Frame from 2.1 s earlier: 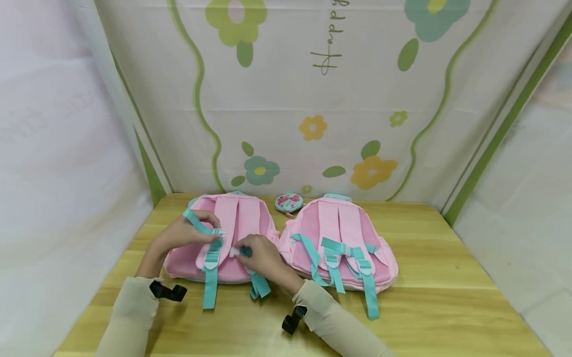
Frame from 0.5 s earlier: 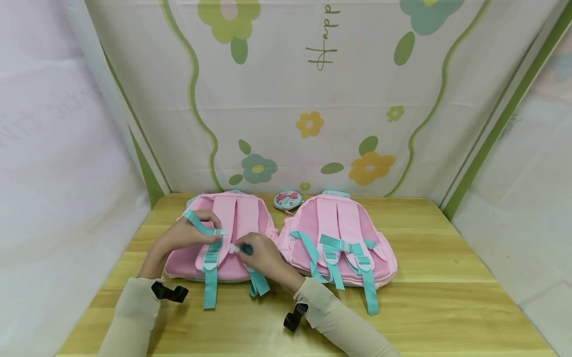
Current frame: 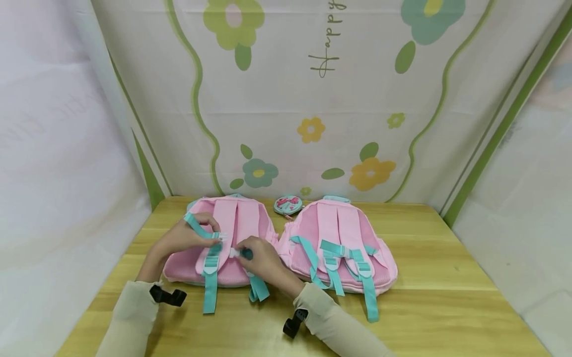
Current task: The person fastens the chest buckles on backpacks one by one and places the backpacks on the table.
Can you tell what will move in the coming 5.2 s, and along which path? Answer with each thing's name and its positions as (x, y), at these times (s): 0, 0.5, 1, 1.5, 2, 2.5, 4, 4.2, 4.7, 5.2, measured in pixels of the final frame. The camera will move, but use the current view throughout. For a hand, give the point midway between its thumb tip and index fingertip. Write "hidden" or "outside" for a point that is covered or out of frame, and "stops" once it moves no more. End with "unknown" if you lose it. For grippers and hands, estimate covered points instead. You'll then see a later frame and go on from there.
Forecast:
left hand: (217, 239) (217, 239) (215, 239) (214, 238) (218, 239) (219, 239) (223, 246) stops

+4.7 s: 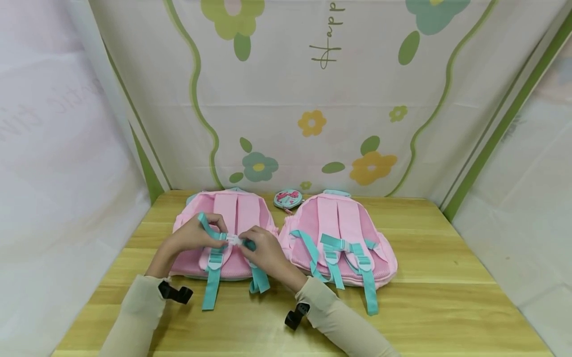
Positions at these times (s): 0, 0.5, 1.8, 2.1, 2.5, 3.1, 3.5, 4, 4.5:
left hand: (223, 243) (225, 244) (231, 243) stops

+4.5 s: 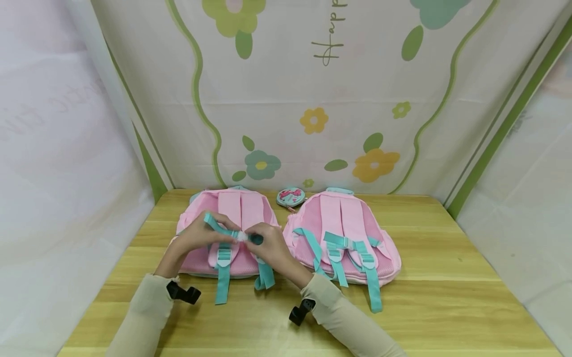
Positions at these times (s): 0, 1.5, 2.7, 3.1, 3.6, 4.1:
left hand: (237, 239) (232, 239) (227, 241) (216, 234) stops

